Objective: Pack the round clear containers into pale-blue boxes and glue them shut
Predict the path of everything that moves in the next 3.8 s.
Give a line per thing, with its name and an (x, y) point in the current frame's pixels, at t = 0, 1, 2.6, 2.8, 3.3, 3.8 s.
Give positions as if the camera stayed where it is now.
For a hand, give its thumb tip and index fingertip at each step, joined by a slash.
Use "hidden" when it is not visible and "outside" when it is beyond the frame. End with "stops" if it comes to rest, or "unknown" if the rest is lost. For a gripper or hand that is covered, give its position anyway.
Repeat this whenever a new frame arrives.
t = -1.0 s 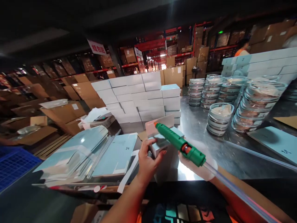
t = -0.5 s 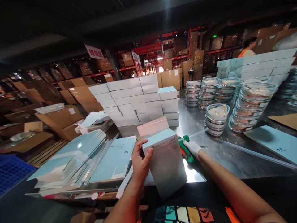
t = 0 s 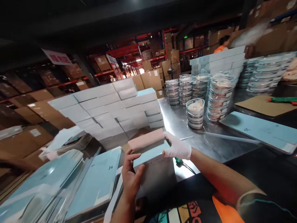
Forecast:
pale-blue cardboard box: (153, 162) (140, 134) (152, 151) (155, 153) (159, 158) (153, 160)
round clear container: (195, 106) (198, 107) (157, 128) (158, 130) (154, 151) hidden
left hand: (142, 161)/(136, 155) (136, 151)/(129, 143) (148, 173)/(139, 162) (150, 175)/(141, 163) (159, 179)/(151, 163) (143, 164)/(137, 154)
right hand: (158, 152)/(155, 136) (198, 110)/(197, 109) (170, 117)/(174, 118) (170, 116)/(174, 117) (168, 148)/(165, 127) unknown

